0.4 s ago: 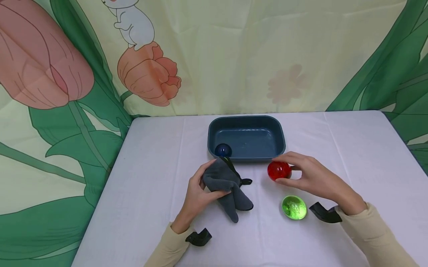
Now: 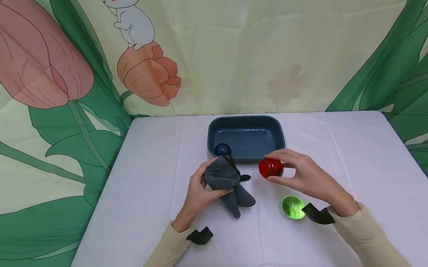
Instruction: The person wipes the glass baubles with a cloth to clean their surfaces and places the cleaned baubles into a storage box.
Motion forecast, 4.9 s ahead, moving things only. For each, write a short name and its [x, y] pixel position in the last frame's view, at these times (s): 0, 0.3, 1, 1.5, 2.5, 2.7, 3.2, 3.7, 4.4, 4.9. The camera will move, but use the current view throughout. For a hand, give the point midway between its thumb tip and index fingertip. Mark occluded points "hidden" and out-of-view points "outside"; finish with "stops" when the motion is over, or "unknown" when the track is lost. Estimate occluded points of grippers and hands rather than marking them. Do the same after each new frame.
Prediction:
gray cleaning cloth: [227, 183] [230, 182] [233, 183] [235, 184] [234, 186] [234, 185] [234, 187] stops
red glass bauble: [271, 168] [262, 168] [248, 169] [243, 170] [236, 171] [235, 171] [236, 173] stops
left hand: [226, 173] [229, 172] [235, 172] [237, 172] [237, 172] [236, 172] [236, 174] stops
right hand: [269, 171] [261, 172] [248, 171] [243, 170] [243, 170] [247, 171] [245, 180] [245, 179] [246, 175] [247, 180]

